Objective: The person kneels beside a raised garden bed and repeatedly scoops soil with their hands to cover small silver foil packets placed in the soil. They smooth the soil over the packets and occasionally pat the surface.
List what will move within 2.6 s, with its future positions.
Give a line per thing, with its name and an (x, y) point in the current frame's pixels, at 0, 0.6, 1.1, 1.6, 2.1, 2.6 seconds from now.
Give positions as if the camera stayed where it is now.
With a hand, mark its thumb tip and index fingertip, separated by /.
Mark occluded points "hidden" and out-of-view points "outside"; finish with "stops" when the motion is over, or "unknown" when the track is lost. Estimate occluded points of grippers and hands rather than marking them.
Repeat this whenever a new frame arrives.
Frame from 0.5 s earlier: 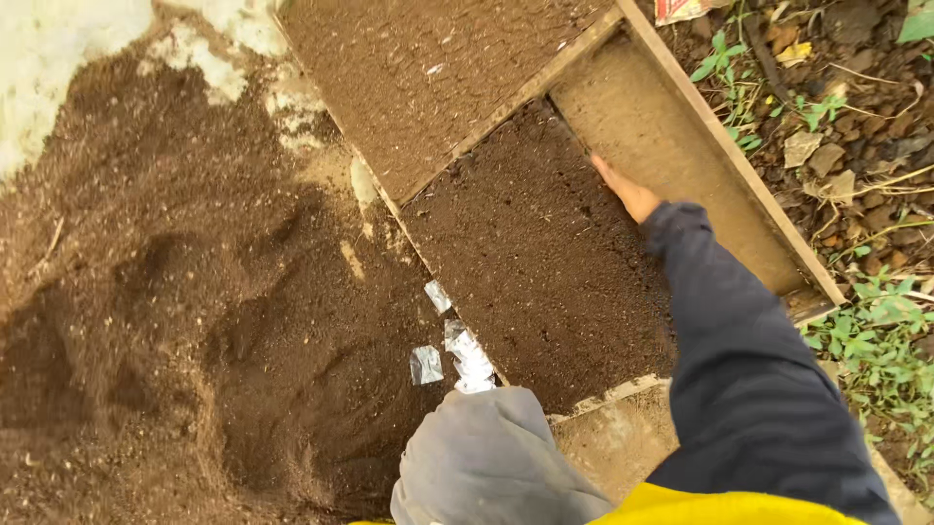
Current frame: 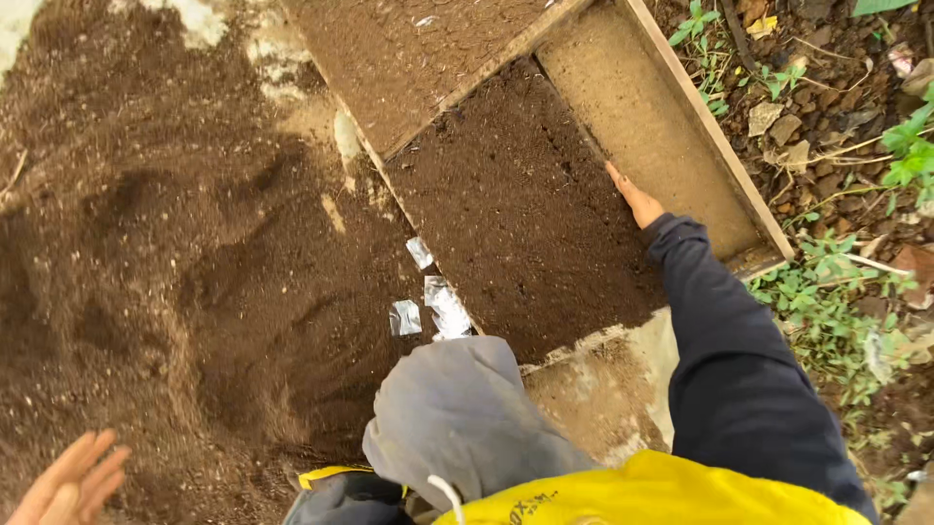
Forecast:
small silvery plastic packet: (404, 318) (404, 318) (404, 318) (404, 318) (411, 331) (317, 387)
right hand: (627, 197)/(611, 177) (645, 247)/(649, 228) (648, 264)/(669, 276) (641, 276)/(676, 261) (397, 341)/(396, 320) (311, 377)/(311, 380)

